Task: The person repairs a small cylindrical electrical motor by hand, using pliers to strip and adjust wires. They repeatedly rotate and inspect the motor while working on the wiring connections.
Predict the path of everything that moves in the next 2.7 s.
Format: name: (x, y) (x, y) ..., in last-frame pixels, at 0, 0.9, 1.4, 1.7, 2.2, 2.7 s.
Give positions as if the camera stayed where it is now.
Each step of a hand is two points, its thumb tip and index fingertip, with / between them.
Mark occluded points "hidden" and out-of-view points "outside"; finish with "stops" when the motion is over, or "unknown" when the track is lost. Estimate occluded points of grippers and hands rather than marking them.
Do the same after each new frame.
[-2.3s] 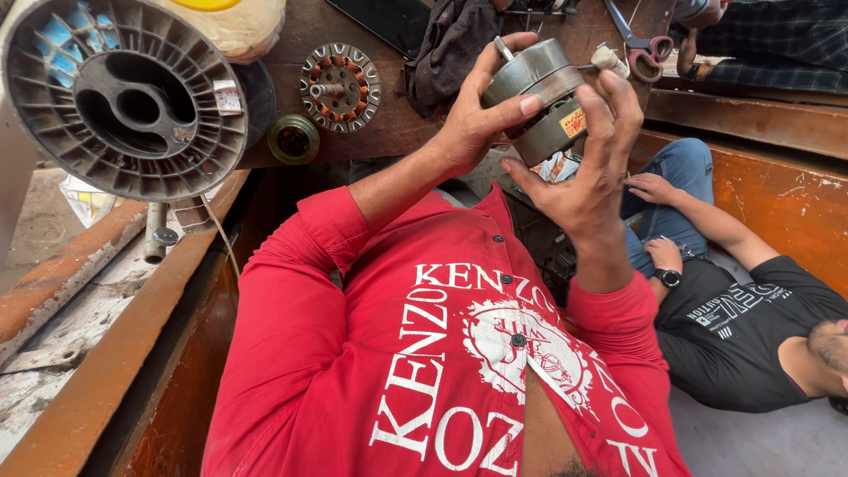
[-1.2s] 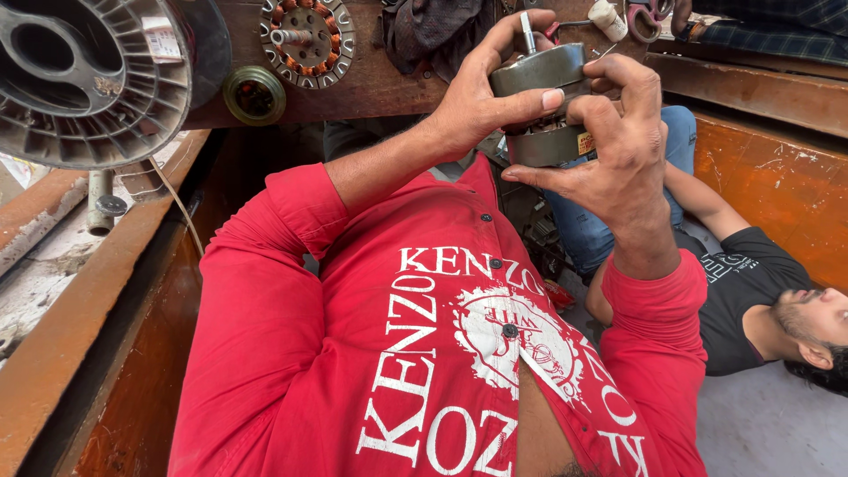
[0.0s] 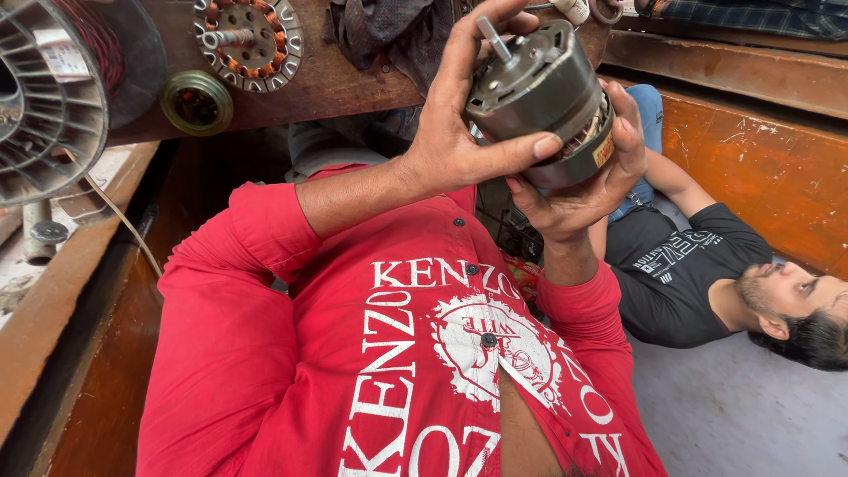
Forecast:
cylindrical motor body with shaft: (533, 87) (501, 56) (491, 40) (518, 36) (515, 28) (486, 34)
round metal motor end cap: (578, 154) (528, 111) (506, 89) (529, 78) (531, 68) (506, 74)
left hand: (548, 146)/(508, 10) (498, 82)/(495, 3) (475, 56)/outside (505, 49)/outside (507, 51)/outside (477, 54)/outside
right hand: (506, 184)/(620, 125) (478, 145)/(606, 78) (467, 145)/(589, 58) (495, 135)/(618, 45) (499, 117)/(603, 33) (482, 122)/(571, 39)

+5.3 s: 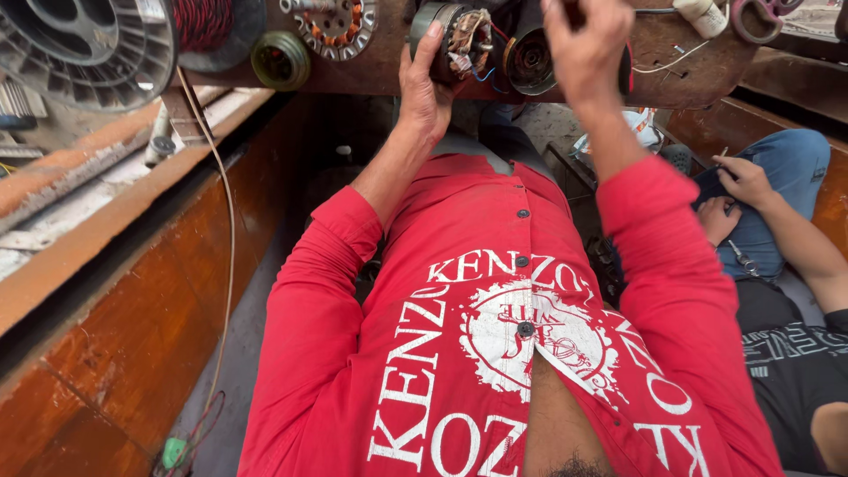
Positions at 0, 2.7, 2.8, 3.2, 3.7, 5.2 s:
round metal motor end cap: (531, 61) (531, 61) (531, 61) (522, 60) (519, 56) (505, 65)
red and black pliers: (623, 53) hidden hidden (599, 56) stops
left hand: (433, 25)/(433, 12) (433, 28)/(434, 16) (433, 28)/(433, 16) (424, 28)/(431, 14) (419, 23)/(423, 11) (452, 26)/outside

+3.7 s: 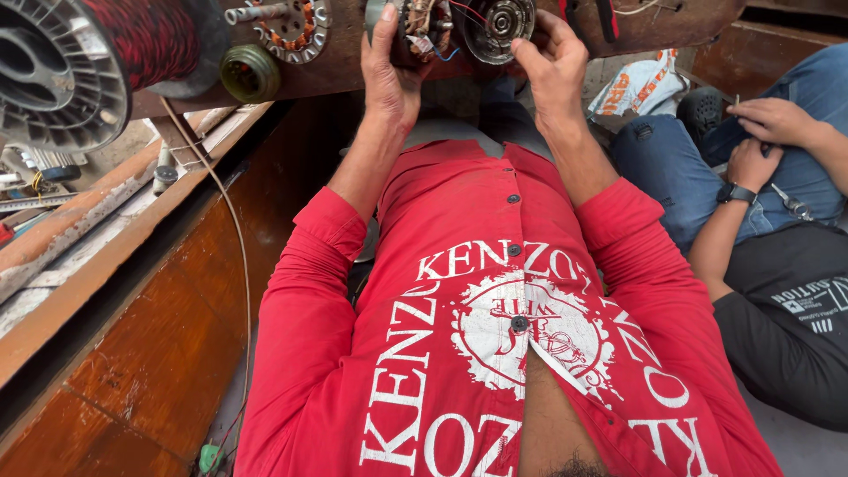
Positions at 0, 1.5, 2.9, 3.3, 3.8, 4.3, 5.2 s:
cylindrical motor body with shaft: (408, 27) (419, 21) (425, 14) (425, 6) (423, 5) outside outside
round metal motor end cap: (500, 24) (482, 36) (483, 30) (482, 28) (479, 30) (491, 15) outside
left hand: (385, 8)/outside (416, 5)/outside (440, 26)/outside (438, 35)/outside (423, 15)/outside (421, 4)/outside outside
right hand: (517, 40)/(526, 10) (500, 52)/(511, 27) (499, 48)/(511, 26) (502, 42)/(508, 20) (500, 62)/(501, 10) (508, 60)/(515, 6) (579, 59)/outside

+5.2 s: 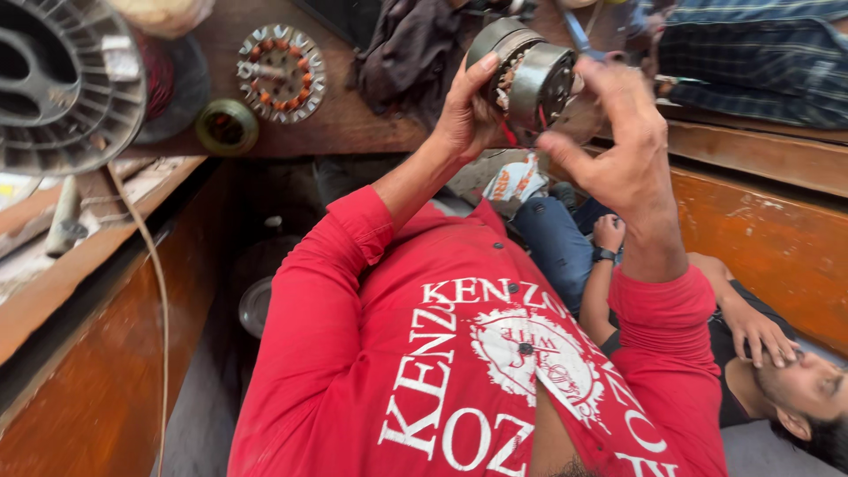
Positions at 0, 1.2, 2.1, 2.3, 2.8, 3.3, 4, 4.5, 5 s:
cylindrical motor body with shaft: (501, 58) (488, 89) (480, 94) (469, 81) (470, 59) (467, 59) (455, 36) (475, 53) (467, 52)
round metal motor end cap: (543, 87) (507, 117) (506, 117) (505, 100) (501, 77) (506, 78) (506, 66) (514, 79) (509, 82)
left hand: (488, 59)/(504, 39) (460, 65)/(496, 66) (462, 70)/(489, 67) (457, 61)/(488, 59) (452, 40)/(495, 51) (450, 34)/(482, 28) (457, 35)/(468, 9) (466, 45)/(497, 44) (465, 53)/(474, 22)
right hand: (544, 142)/(584, 67) (492, 170)/(550, 94) (498, 159)/(553, 95) (572, 130)/(594, 106) (527, 128)/(533, 130) (543, 143)/(553, 142) (522, 120)/(531, 120) (505, 136)/(569, 89) (548, 110)/(546, 107)

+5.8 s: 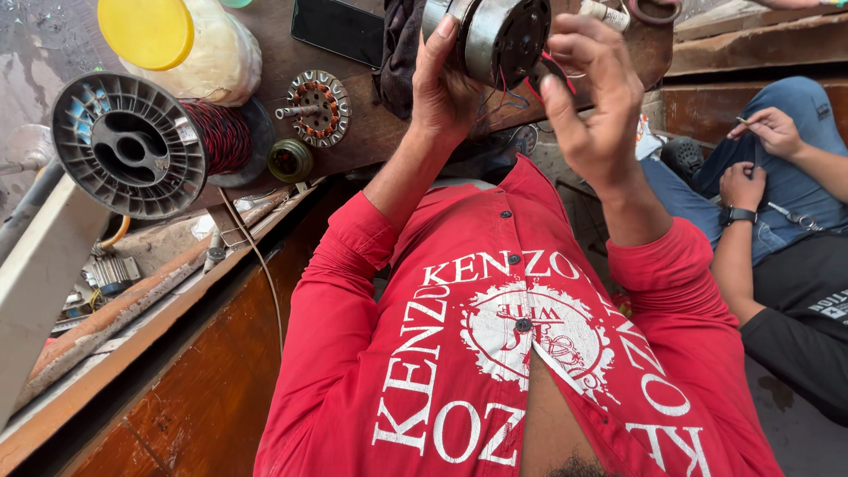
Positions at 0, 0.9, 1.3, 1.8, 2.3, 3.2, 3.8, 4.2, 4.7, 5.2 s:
cylindrical motor body with shaft: (450, 27) (454, 27) (463, 29) (494, 34) (499, 39) (498, 49) (478, 50) (469, 51) (470, 60) (489, 50)
round metal motor end cap: (509, 37) (508, 47) (515, 60) (535, 71) (539, 85) (538, 95) (518, 88) (508, 88) (512, 99) (529, 92)
left hand: (441, 27)/(458, 1) (440, 24)/(477, 5) (449, 32)/(490, 16) (475, 57)/(482, 2) (478, 63)/(486, 1) (491, 61)/(506, 18) (465, 43)/(508, 29) (460, 46)/(508, 37) (464, 53)/(498, 33) (457, 56)/(480, 20)
right hand: (555, 81)/(559, 54) (504, 108)/(565, 7) (500, 120)/(546, 13) (496, 113)/(578, 25) (494, 135)/(591, 51) (506, 128)/(573, 66) (500, 114)/(542, 47) (493, 158)/(527, 48) (498, 151)/(538, 57) (484, 126)/(555, 60)

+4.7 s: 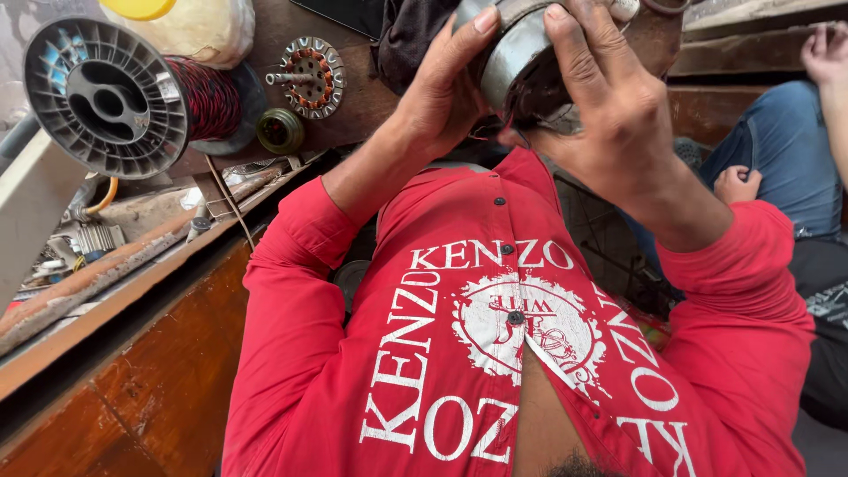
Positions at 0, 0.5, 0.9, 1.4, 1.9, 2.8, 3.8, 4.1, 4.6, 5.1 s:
cylindrical motor body with shaft: (488, 24) (510, 12) (533, 22) (527, 45) (498, 36) (520, 26) (483, 151) (481, 149) (487, 142) (528, 100)
round metal motor end cap: (530, 72) (551, 64) (578, 76) (569, 99) (552, 74) outside (487, 94) (488, 94) (472, 86) (528, 89)
left hand: (481, 14)/outside (474, 15)/outside (506, 27)/outside (518, 49)/outside (482, 49)/outside (491, 154)/(442, 18) (472, 199)/(453, 76) (469, 197)/(456, 78) (470, 136)/(488, 54) (555, 168)/(510, 17)
right hand: (510, 131)/(567, 22) (497, 101)/(587, 25) (501, 112)/(632, 41) (489, 131)/(615, 59) (476, 129)/(591, 3) (498, 104)/outside (482, 199)/(524, 80) (480, 196)/(526, 81) (516, 165)/(532, 64) (510, 140)/(590, 64)

